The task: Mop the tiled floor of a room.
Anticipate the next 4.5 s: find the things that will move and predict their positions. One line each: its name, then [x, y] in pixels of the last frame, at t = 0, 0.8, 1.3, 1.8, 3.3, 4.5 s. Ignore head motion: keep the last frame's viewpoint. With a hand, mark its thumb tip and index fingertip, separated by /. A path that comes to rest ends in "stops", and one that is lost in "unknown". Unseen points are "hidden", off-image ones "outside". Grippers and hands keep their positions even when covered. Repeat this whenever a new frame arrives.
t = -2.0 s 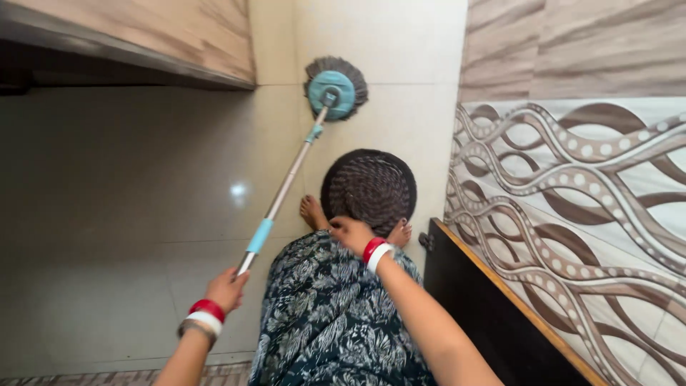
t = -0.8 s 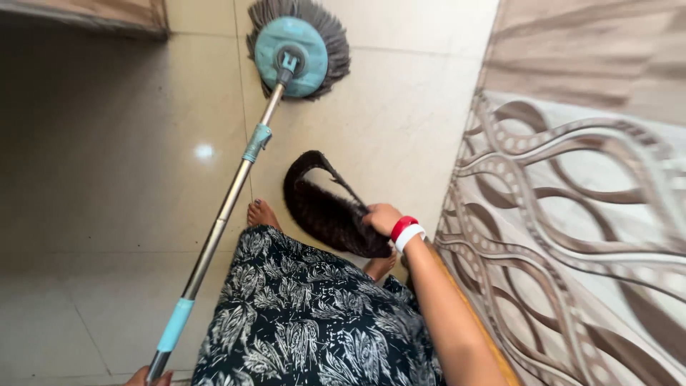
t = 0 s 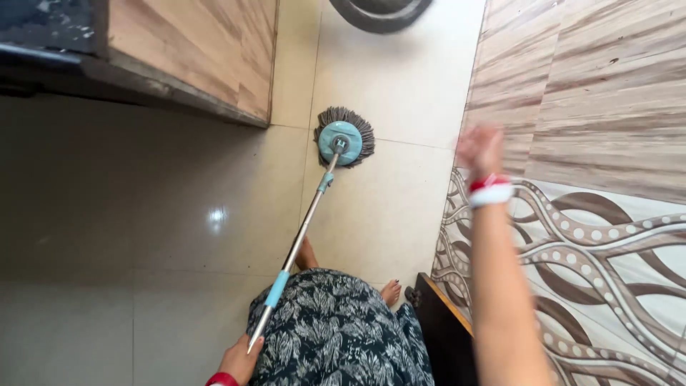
spin mop with blue head and steel handle: [324, 187] [370, 145] [302, 316] [298, 290] [339, 279] [324, 340]
left hand: [262, 336]/[253, 344] [341, 254]/[330, 232] outside outside outside outside
right hand: [501, 124]/[472, 124] [436, 331]/[438, 327] [366, 376]/[367, 369] [364, 380]/[361, 377] [408, 381]/[410, 380] outside

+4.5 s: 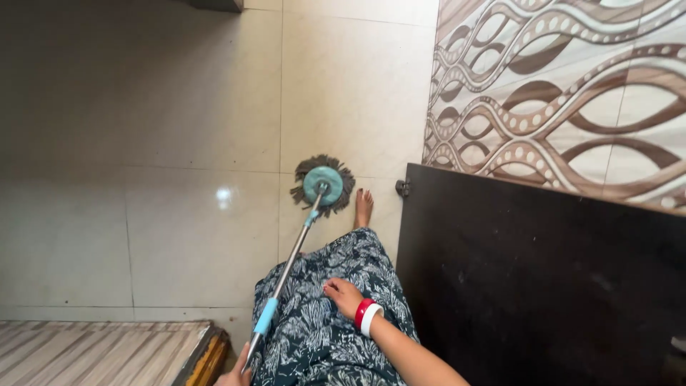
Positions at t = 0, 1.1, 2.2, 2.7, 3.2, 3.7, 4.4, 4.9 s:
spin mop with blue head and steel handle: [310, 220] [409, 159] [409, 29] [375, 196] [350, 181] [293, 70] [269, 250] [252, 221]
left hand: [250, 367]/[246, 339] [285, 299]/[276, 281] [313, 273]/[306, 261] [270, 373]/[262, 360] [293, 355]/[287, 344] [312, 150]/[312, 156] outside [268, 355]/[259, 344]
right hand: [323, 288]/[324, 290] [418, 270]/[425, 256] [395, 111]/[411, 100] [408, 315]/[421, 287] [397, 284]/[404, 263] [312, 147]/[311, 150] [399, 298]/[403, 295] [398, 296]/[400, 293]

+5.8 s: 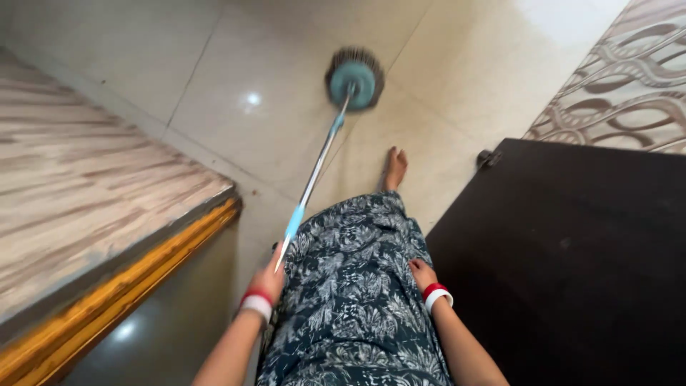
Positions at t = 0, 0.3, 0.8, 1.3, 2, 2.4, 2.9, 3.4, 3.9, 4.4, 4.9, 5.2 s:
spin mop with blue head and steel handle: [337, 127] [294, 228] [356, 26] [338, 50] [279, 207] [234, 40] [246, 135] [268, 224] [172, 92] [241, 149] [287, 271] [323, 165]
left hand: [283, 266]/[279, 243] [240, 376]/[235, 356] [313, 137]/[309, 117] [298, 177]/[294, 157] [274, 364]/[263, 344] [251, 129]/[242, 117] [270, 274]/[257, 255] [309, 364]/[290, 346] [204, 149]/[193, 142] [260, 282]/[244, 264] outside [256, 286]/[253, 264]
right hand: [408, 264]/[409, 263] [397, 280]/[398, 278] [407, 280]/[405, 280] [415, 287]/[412, 287] [397, 279]/[397, 278] [422, 260]/[419, 261] [420, 265]/[419, 263] [424, 266]/[423, 261] [437, 252]/[434, 253] [420, 281]/[419, 280] [390, 319]/[392, 314] [386, 316]/[386, 315]

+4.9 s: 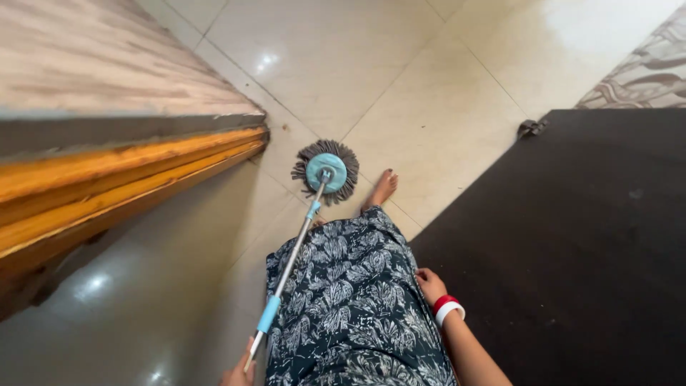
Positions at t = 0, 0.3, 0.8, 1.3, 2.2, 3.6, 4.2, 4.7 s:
spin mop with blue head and steel handle: [313, 212] [378, 96] outside [333, 195] [457, 6] outside [429, 107] [382, 169]
left hand: [255, 360]/[250, 335] [291, 212]/[290, 190] [379, 82]/[373, 57] [269, 340]/[261, 314] [421, 79]/[421, 58] [428, 119]/[422, 87] [373, 233]/[379, 199] [329, 312]/[324, 282]
right hand: [415, 275]/[415, 272] [412, 271]/[411, 271] [433, 259]/[429, 257] [420, 267]/[420, 264] [425, 242]/[422, 241] [433, 81]/[426, 87] [380, 191]/[386, 181] [326, 265]/[338, 259]

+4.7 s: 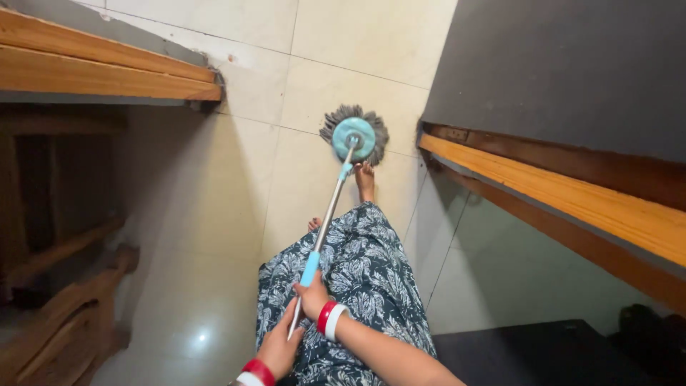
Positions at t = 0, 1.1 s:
spin mop with blue head and steel handle: [344, 174] [308, 159]
left hand: [298, 334]/[291, 301] [255, 320]/[248, 293]
right hand: [295, 283]/[308, 275] [405, 284]/[408, 281]

